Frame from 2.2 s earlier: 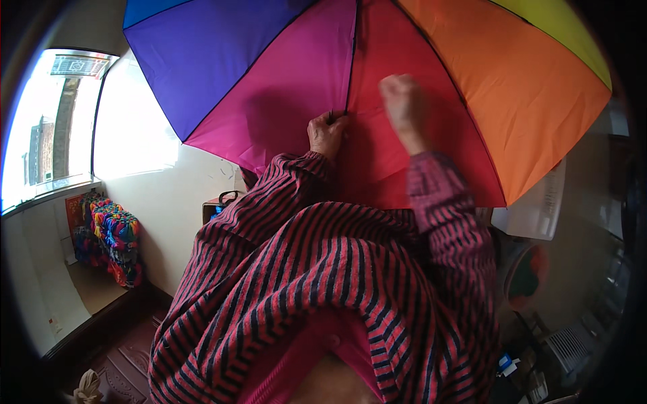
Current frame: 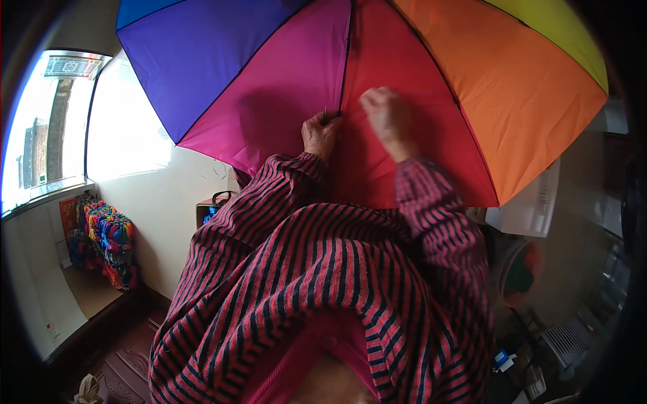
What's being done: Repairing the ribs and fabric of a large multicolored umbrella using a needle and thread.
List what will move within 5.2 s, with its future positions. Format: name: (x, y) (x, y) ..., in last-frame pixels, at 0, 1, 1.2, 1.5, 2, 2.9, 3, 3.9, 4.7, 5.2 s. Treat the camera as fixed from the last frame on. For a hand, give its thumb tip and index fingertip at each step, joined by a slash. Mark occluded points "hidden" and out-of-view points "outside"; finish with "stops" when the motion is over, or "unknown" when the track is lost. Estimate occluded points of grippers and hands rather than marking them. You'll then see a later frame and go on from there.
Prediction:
large rainbow umbrella: (360, 71) (373, 62) (365, 66) (369, 70) (375, 65) (374, 72) (375, 69) (372, 70) stops
sewing needle with thread: (362, 97) (349, 90) (472, 47) (381, 71) (354, 91) (455, 2) (407, 15) (467, 11) (345, 109) (329, 107)
small black thread snips: (325, 116) (324, 115) (319, 112) (310, 108) (315, 108) (346, 121) (346, 121) (339, 116) (337, 129) hidden
left hand: (342, 119)/(340, 116) (333, 118)/(329, 111) (336, 117)/(331, 111) (328, 105)/(326, 104) (326, 112)/(327, 112) (340, 124)/(346, 117) (339, 113)/(340, 110) (339, 115)/(336, 115) (341, 132)/(336, 128) (347, 122)/(346, 121)
right hand: (380, 95)/(381, 95) (353, 81)/(352, 86) (513, 37)/(507, 50) (394, 72)/(394, 76) (359, 84)/(357, 88) outside (418, 13)/(413, 18) (471, 20)/(463, 21) (345, 110)/(348, 108) (334, 109)/(333, 105)

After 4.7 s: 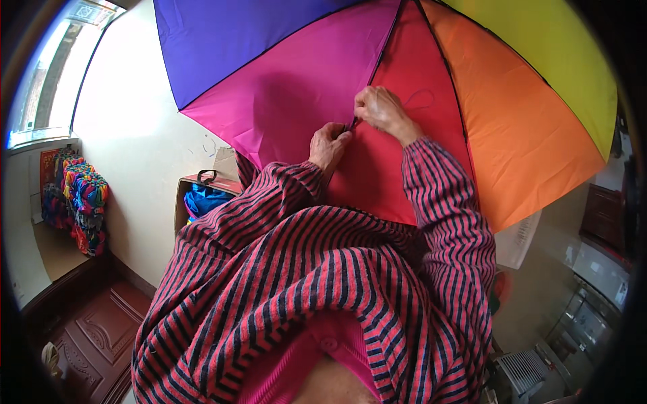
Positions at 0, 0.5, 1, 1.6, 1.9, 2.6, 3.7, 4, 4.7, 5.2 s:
large rainbow umbrella: (386, 81) (388, 77) (388, 73) (395, 48) (402, 43) (403, 41) (403, 37) (401, 36) stops
sewing needle with thread: (357, 111) (342, 105) (336, 108) (401, 69) (406, 46) (388, 52) (388, 55) (387, 52) (386, 51) (539, 120)
small black thread snips: (344, 129) hidden hidden hidden (358, 55) (359, 48) (352, 42) (341, 45) (350, 39) (352, 45)
left hand: (347, 133)/(342, 128) (355, 124)/(353, 122) (352, 127)/(350, 126) (350, 53)/(345, 46) (379, 58)/(371, 49) (381, 57)/(377, 53) (367, 43)/(370, 50) (361, 43)/(364, 50) (371, 41)/(372, 46) (378, 46)/(377, 49)
right hand: (357, 112)/(360, 110) (347, 109)/(346, 104) (347, 114)/(344, 111) (412, 69)/(411, 69) (407, 45)/(411, 51) (394, 57)/(394, 58) (390, 55)/(402, 52) (392, 53)/(400, 51) (391, 53)/(397, 50) (555, 137)/(555, 135)

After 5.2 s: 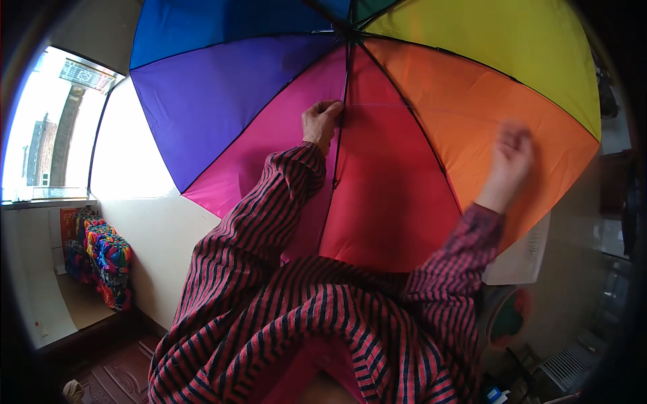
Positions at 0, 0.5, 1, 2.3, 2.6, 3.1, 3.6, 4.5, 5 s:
sewing needle with thread: (499, 123) (370, 95) (357, 105) (353, 108) (349, 110) (397, 91) (451, 109) (358, 106) (348, 92)
right hand: (520, 132)/(518, 131) (373, 101)/(377, 100) (364, 111)/(365, 107) (358, 108)/(364, 100) (356, 108)/(360, 99) (429, 88)/(426, 89) (472, 96)/(466, 102) (360, 107)/(361, 103) (355, 75)/(356, 74)

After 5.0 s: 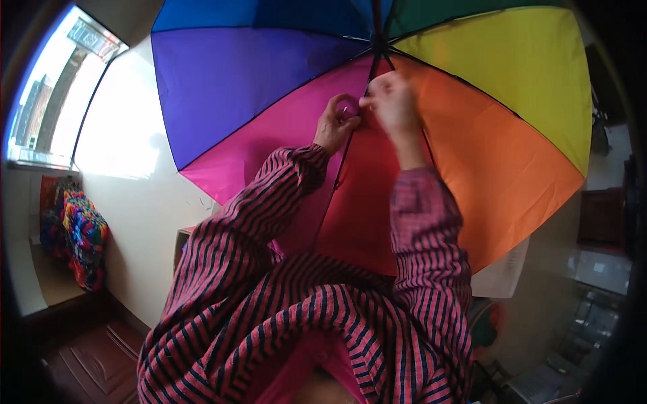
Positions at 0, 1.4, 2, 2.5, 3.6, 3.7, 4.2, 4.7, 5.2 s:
large rainbow umbrella: (374, 93) (382, 103) (370, 102) (379, 100) (372, 131) (373, 131) (376, 94) (373, 92) (378, 89)
sewing needle with thread: (368, 93) (412, 88) (439, 59) (448, 58) hidden hidden (148, 134) (165, 145) (156, 201)
small black thread snips: hidden (338, 111) (350, 127) hidden (338, 113) (342, 111) (347, 110) hidden hidden
left hand: (353, 115)/(350, 105) (357, 110)/(355, 111) (357, 126)/(356, 112) (358, 107)/(358, 98) (357, 112)/(356, 114) (357, 110)/(356, 113) (360, 104)/(360, 105) (359, 113)/(356, 110) (363, 111)/(359, 106)
right hand: (379, 79)/(379, 78) (434, 69)/(432, 71) (447, 37)/(447, 42) (438, 51)/(437, 56) (281, 43)/(292, 46) (268, 39)/(282, 32) (176, 149)/(175, 141) (170, 166)/(173, 160) (171, 221)/(171, 214)

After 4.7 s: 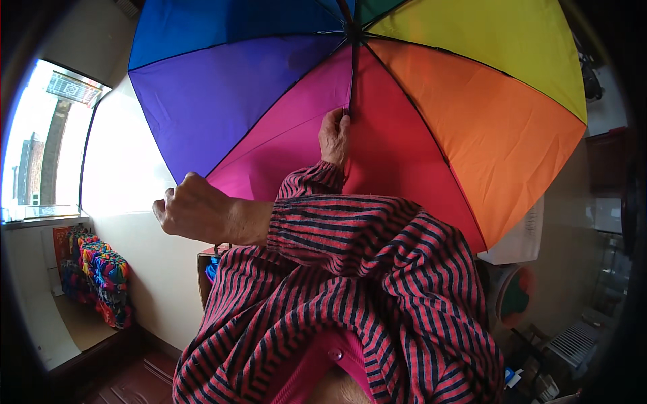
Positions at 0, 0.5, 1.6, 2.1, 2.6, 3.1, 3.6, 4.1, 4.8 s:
large rainbow umbrella: (354, 89) (358, 85) (383, 107) (386, 99) (389, 105) (387, 124) (387, 123) (386, 120) (389, 117)
sewing needle with thread: (167, 194) (172, 247) (430, 213) (549, 139) (418, 141) (426, 134) (420, 154) (419, 151) (404, 152)
left hand: (344, 113)/(341, 110) (348, 110)/(342, 105) (294, 103)/(290, 96) (367, 169)/(354, 161) (367, 163)/(356, 160) (370, 167)/(368, 169) (371, 162)/(371, 164) (362, 152)/(365, 157) (364, 158)/(364, 157)
right hand: (177, 211)/(178, 205) (192, 261)/(190, 255) (437, 208)/(437, 212) (534, 147)/(535, 143) (395, 161)/(395, 162) (399, 138)/(402, 140) (382, 163)/(382, 162) (380, 157)/(381, 156) (407, 137)/(405, 141)

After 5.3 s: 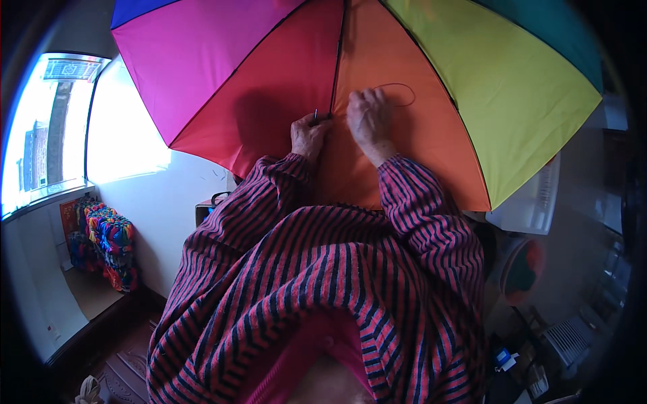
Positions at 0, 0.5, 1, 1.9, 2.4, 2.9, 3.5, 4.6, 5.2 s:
large rainbow umbrella: (349, 75) (349, 74) (348, 71) (352, 71) (353, 74) (366, 44) (357, 59) (361, 68) (363, 78)
sewing needle with thread: (379, 89) (363, 99) (364, 99) (363, 99) (358, 98) (317, 66) (326, 95) (337, 70) hidden
small black thread snips: (315, 116) (311, 116) (305, 115) (317, 115) (317, 117) (314, 123) (310, 130) (303, 113) hidden
left hand: (327, 122)/(326, 116) (325, 115)/(328, 115) (318, 112)/(320, 116) (330, 119)/(329, 116) (329, 118)/(327, 115) (331, 113)/(327, 109) (312, 106)/(312, 105) (317, 112)/(319, 114) (321, 135)/(334, 117)
right hand: (354, 103)/(354, 99) (340, 116)/(341, 115) (341, 113)/(343, 112) (349, 108)/(352, 109) (343, 108)/(343, 105) (320, 61)/(321, 72) (330, 104)/(330, 99) (346, 55)/(344, 56) (352, 33)/(354, 39)

